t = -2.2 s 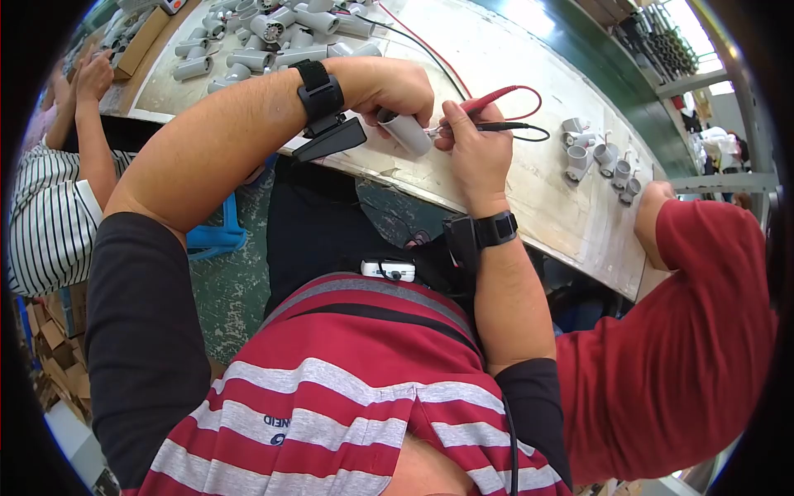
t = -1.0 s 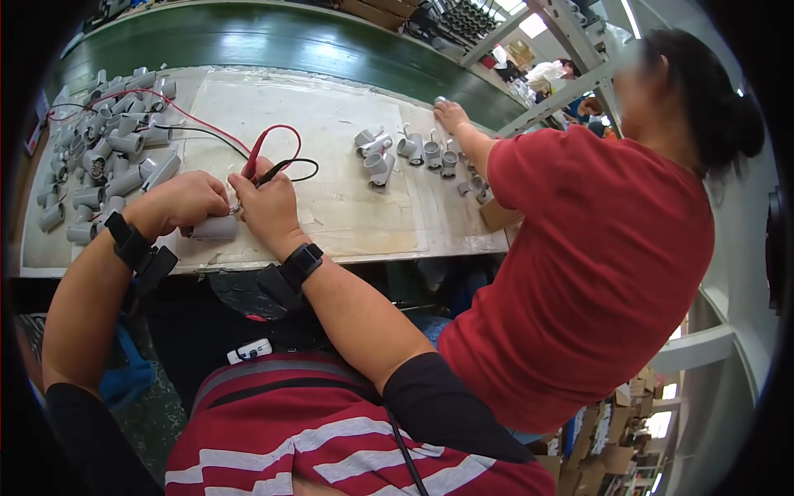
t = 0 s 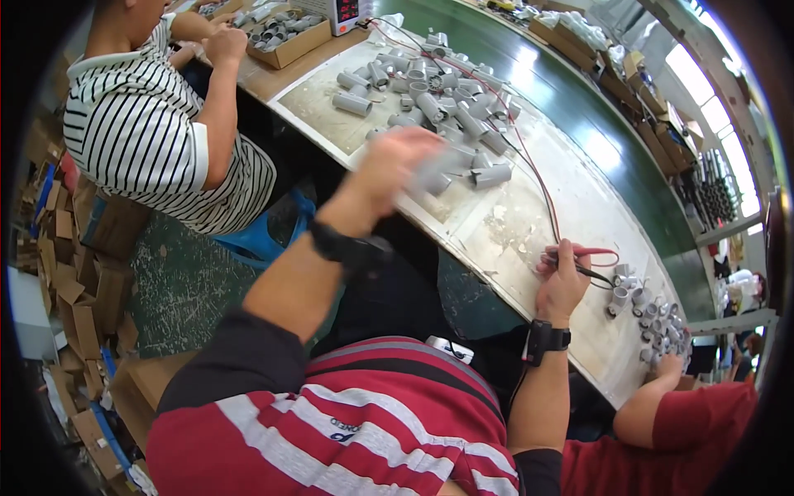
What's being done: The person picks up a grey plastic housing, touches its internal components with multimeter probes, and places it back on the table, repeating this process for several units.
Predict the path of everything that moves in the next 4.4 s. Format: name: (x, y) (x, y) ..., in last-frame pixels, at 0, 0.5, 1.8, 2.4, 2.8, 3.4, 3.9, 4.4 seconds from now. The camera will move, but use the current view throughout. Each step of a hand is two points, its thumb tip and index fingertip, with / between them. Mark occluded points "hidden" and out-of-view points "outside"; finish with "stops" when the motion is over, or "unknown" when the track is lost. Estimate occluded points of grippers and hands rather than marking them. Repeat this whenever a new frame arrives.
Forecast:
red and black multimeter probes: (569, 258) (552, 248) (557, 291) (563, 291) (582, 299) (586, 284) stops
grey plastic housing: (426, 165) (331, 108) hidden hidden hidden hidden hidden hidden
grey plastic housing: (624, 277) (624, 277) (625, 285) (662, 237) (584, 231) (555, 248) (547, 248) (531, 263)
left hand: (429, 147)/(444, 146) (339, 95)/(341, 92) (600, 275)/(628, 282) (636, 236)/(652, 219) (567, 223)/(575, 210) (543, 247)/(546, 234) (536, 235)/(537, 222) (501, 264)/(521, 238)
right hand: (566, 240)/(564, 244) (539, 233)/(536, 238) (546, 287)/(547, 294) (548, 287)/(549, 293) (564, 287)/(563, 290) (573, 268)/(569, 272) (571, 269)/(567, 273) (570, 277)/(569, 284)

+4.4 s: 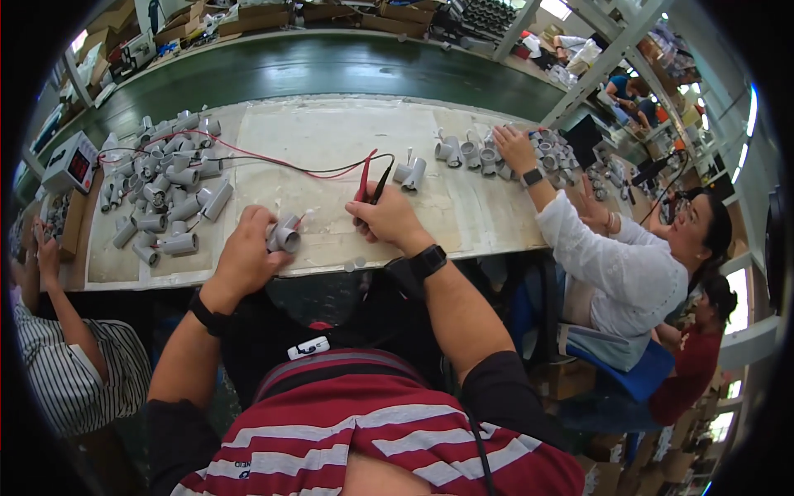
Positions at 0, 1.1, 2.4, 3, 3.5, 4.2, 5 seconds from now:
red and black multimeter probes: (367, 196) (313, 177) (287, 168) (290, 168) (287, 162) (320, 152) (373, 175)
grey plastic housing: (284, 234) hidden hidden hidden hidden (323, 211) (324, 224)
left hand: (280, 252)/(275, 220) (369, 54)/(371, 51) (485, 94)/(490, 95) (521, 141)/(518, 137) (495, 107)/(490, 110) (334, 153)/(335, 126) (325, 241)/(332, 202)
right hand: (348, 204)/(355, 209) (299, 172)/(305, 176) (286, 173)/(291, 173) (284, 168)/(287, 164) (287, 172)/(292, 172) (300, 163)/(307, 162) (353, 175)/(356, 178)

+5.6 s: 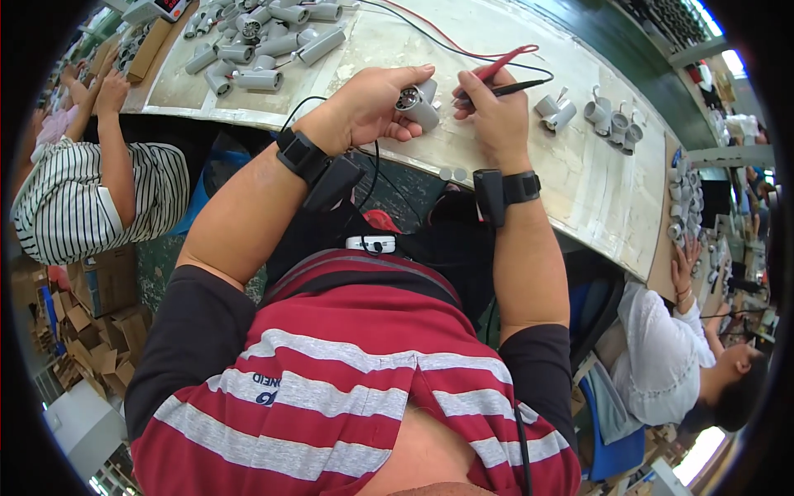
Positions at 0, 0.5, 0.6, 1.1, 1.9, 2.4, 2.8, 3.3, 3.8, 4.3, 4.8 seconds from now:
red and black multimeter probes: (486, 82) (471, 84) (471, 83) (451, 88) (450, 80) (481, 84) (502, 93) (483, 86) (489, 94) (497, 96) (466, 84)
grey plastic housing: (418, 105) (418, 108) (417, 108) (414, 112) (398, 88) (425, 87) (283, 53) (204, 72) hidden hidden hidden
left hand: (431, 68)/(435, 96) (431, 72)/(434, 98) (430, 71)/(433, 97) (422, 76)/(425, 104) (408, 107)/(402, 71) (434, 106)/(415, 76) (295, 61)/(279, 42) (212, 61)/(190, 63) (247, 60)/(210, 31) (292, 71)/(272, 31) (556, 172)/(572, 135)
right hand: (464, 74)/(467, 77) (442, 80)/(446, 84) (441, 80)/(445, 84) (434, 84)/(440, 89) (432, 76)/(439, 83) (457, 77)/(457, 83) (484, 77)/(483, 81) (470, 76)/(471, 79) (470, 80)/(471, 82) (470, 83)/(468, 87) (458, 79)/(459, 81)

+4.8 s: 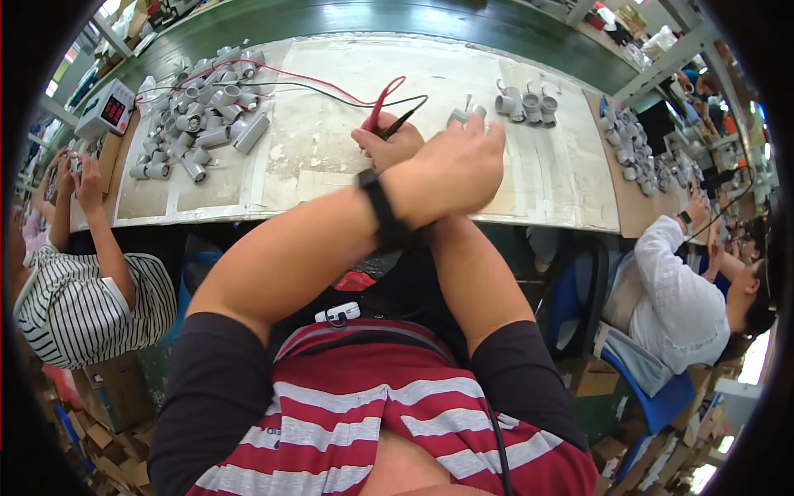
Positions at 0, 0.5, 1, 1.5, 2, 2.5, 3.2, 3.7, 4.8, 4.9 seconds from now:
red and black multimeter probes: (378, 128) (373, 124) (403, 123) (393, 126) (393, 126) (386, 132) (368, 132) (360, 131) (355, 128) (349, 135)
grey plastic housing: (466, 118) (381, 138) (305, 164) (299, 162) (321, 159) (312, 155) (314, 151) (313, 152) (313, 157) (313, 160)
left hand: (482, 171)/(485, 133) (478, 133)/(484, 113) (297, 178)/(302, 146) (301, 182)/(289, 142) (324, 170)/(317, 135) (314, 166)/(310, 130) (312, 150)/(316, 124) (310, 148)/(317, 125) (328, 176)/(321, 129) (327, 181)/(320, 132)
right hand: (369, 126)/(372, 127) (368, 137)/(363, 125) (376, 123)/(379, 126) (370, 128)/(376, 130) (370, 125)/(374, 134) (362, 137)/(370, 142) (344, 133)/(349, 139) (334, 137)/(342, 140) (336, 134)/(340, 140) (331, 138)/(335, 138)

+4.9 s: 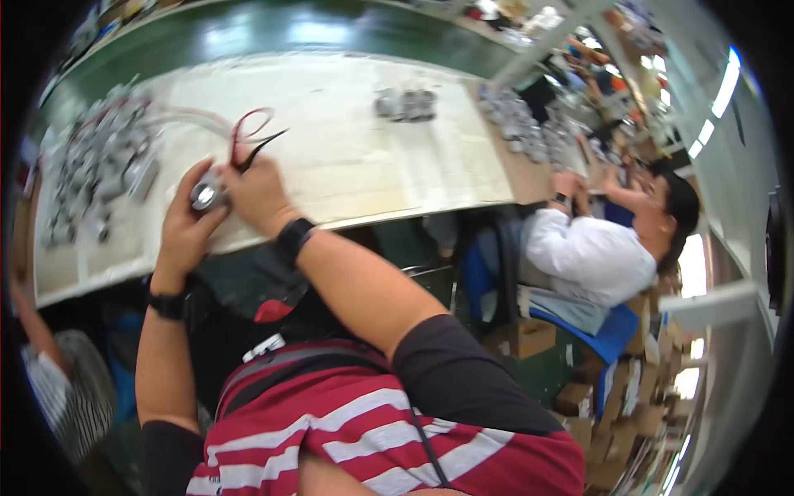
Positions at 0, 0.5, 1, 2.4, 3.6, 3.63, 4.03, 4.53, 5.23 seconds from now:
red and black multimeter probes: (239, 161) (255, 139) (269, 155) (220, 150) (235, 166) (235, 167) (231, 165) (233, 168) (237, 170)
grey plastic housing: (208, 192) (197, 198) (72, 255) (63, 254) stops
grey plastic housing: (388, 104) (388, 104) (388, 104) (405, 93) (212, 218) (212, 218) (209, 221) (209, 220) (214, 228)
left hand: (225, 212)/(212, 162) (216, 205)/(197, 165) (76, 251)/(59, 246) (411, 117)/(400, 81) (204, 237)/(213, 210) (204, 237)/(214, 210) (199, 242)/(211, 212) (202, 239)/(214, 209) (211, 245)/(214, 214)
right hand: (223, 166)/(226, 167) (238, 170)/(241, 171) (246, 149)/(248, 154) (209, 195)/(215, 183) (211, 173)/(218, 177) (210, 175)/(218, 179) (208, 174)/(215, 178) (209, 180)/(219, 182) (213, 180)/(222, 182)

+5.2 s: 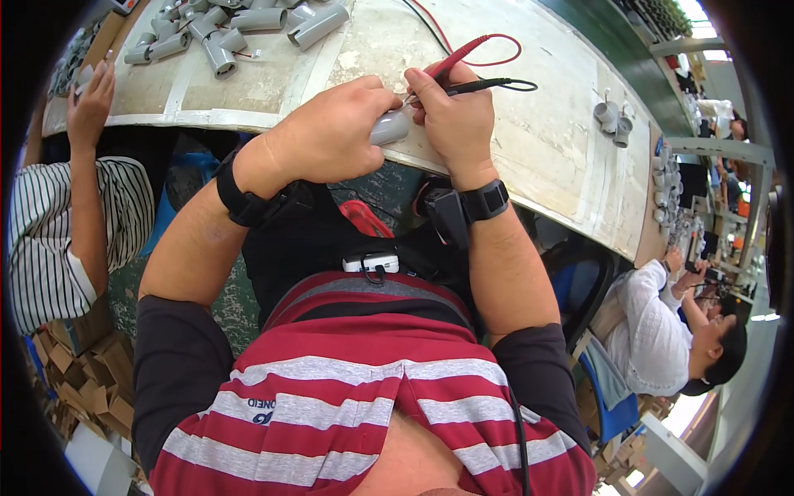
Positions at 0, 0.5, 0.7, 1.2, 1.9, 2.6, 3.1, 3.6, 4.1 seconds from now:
red and black multimeter probes: (444, 79) (439, 84) (439, 81) (443, 74) (456, 78) (450, 78) (462, 76) (478, 75) (439, 62)
grey plastic housing: (388, 126) (381, 112) (372, 104) (387, 77) (168, 57) hidden hidden hidden hidden
grey plastic housing: (607, 117) (607, 117) (607, 117) (607, 117) (607, 117) (603, 108) (647, 107) (346, 96) (362, 100)
left hand: (373, 142)/(393, 110) (374, 125)/(385, 71) (393, 124)/(382, 75) (374, 52)/(349, 26) (168, 58)/(164, 47) (605, 121)/(602, 96) (634, 129)/(643, 90) (355, 116)/(355, 70) (364, 116)/(368, 75)
right hand: (410, 74)/(417, 81) (404, 77)/(413, 85) (406, 75)/(414, 82) (406, 72)/(412, 75) (420, 69)/(422, 83) (425, 84)/(436, 81) (430, 84)/(437, 84) (453, 63)/(450, 69) (407, 52)/(411, 58)

